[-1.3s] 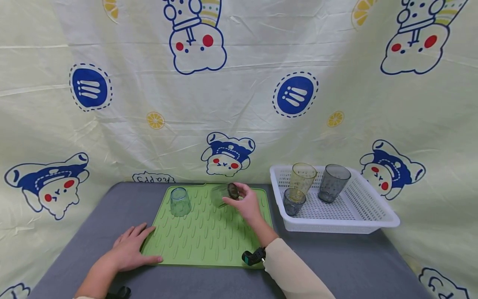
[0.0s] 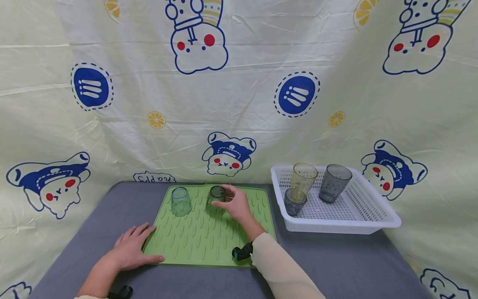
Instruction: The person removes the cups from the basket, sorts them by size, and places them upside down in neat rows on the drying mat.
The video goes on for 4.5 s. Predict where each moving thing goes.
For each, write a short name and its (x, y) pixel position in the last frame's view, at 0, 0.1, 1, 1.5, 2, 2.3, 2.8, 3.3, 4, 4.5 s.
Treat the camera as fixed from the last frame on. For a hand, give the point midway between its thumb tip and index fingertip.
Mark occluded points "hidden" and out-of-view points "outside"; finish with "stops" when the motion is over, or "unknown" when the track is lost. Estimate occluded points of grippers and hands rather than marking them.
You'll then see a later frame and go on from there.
right hand: (224, 193) (224, 193) (222, 195) (223, 196) (223, 196) (223, 195) (224, 197) (232, 198) (249, 210) (257, 222)

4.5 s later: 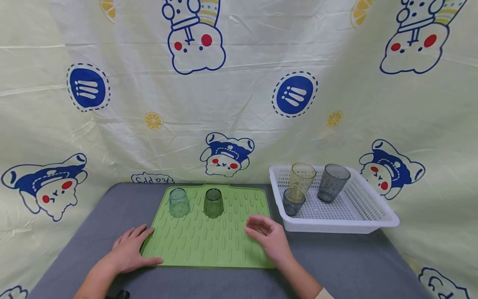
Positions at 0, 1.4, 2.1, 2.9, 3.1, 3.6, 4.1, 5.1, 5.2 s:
right hand: (255, 223) (305, 203) (314, 190) (309, 191) (309, 193) (306, 195) (306, 197) (303, 201) (303, 201)

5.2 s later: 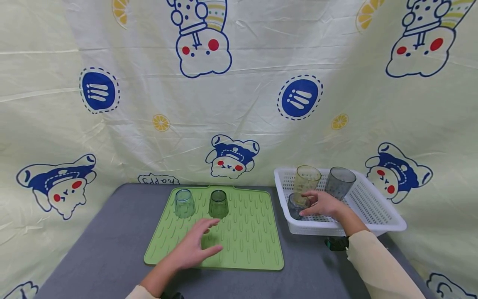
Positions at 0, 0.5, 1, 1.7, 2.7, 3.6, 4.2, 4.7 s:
small dark gray glass cup: (299, 206) (299, 205) (301, 202) (301, 197) (281, 204) (267, 214) (263, 217) (260, 219)
left hand: (230, 231) (240, 227) (242, 222) (248, 217) (252, 214) (258, 213) stops
right hand: (307, 204) (308, 202) (309, 198) (308, 192) (286, 201) (271, 211) (264, 215) (262, 217)

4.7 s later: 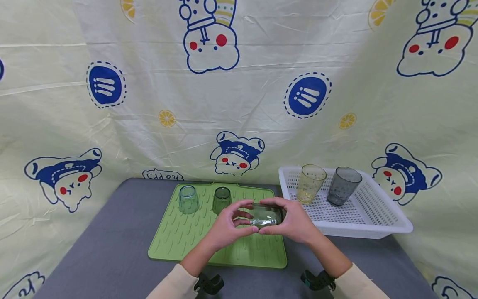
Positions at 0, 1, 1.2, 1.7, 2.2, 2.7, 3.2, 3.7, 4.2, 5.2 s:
small dark gray glass cup: (265, 217) (256, 220) (256, 219) (252, 218) (248, 214) (248, 210) (248, 205) (251, 202) stops
left hand: (264, 213) (252, 216) (252, 216) (249, 214) (240, 218) (221, 220) (203, 223) (185, 229) (180, 233) unknown
right hand: (267, 215) (268, 216) (268, 216) (265, 215) (260, 209) (259, 205) (259, 200) (262, 196) (262, 194) (262, 192)

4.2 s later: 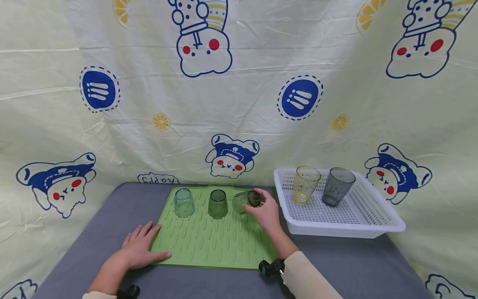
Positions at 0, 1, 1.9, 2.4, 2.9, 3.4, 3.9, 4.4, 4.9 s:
right hand: (257, 195) (257, 194) (258, 195) (257, 196) (257, 197) (258, 197) (258, 197) (259, 198) (262, 206)

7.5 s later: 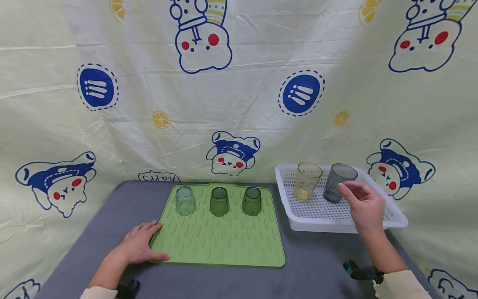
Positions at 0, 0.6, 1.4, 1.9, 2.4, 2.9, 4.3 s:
left hand: (176, 238) (176, 238) (176, 237) (176, 237) (183, 232) (193, 225) (228, 223)
right hand: (347, 183) (358, 166) (357, 164) (358, 169) (355, 173) (351, 177) (350, 175)

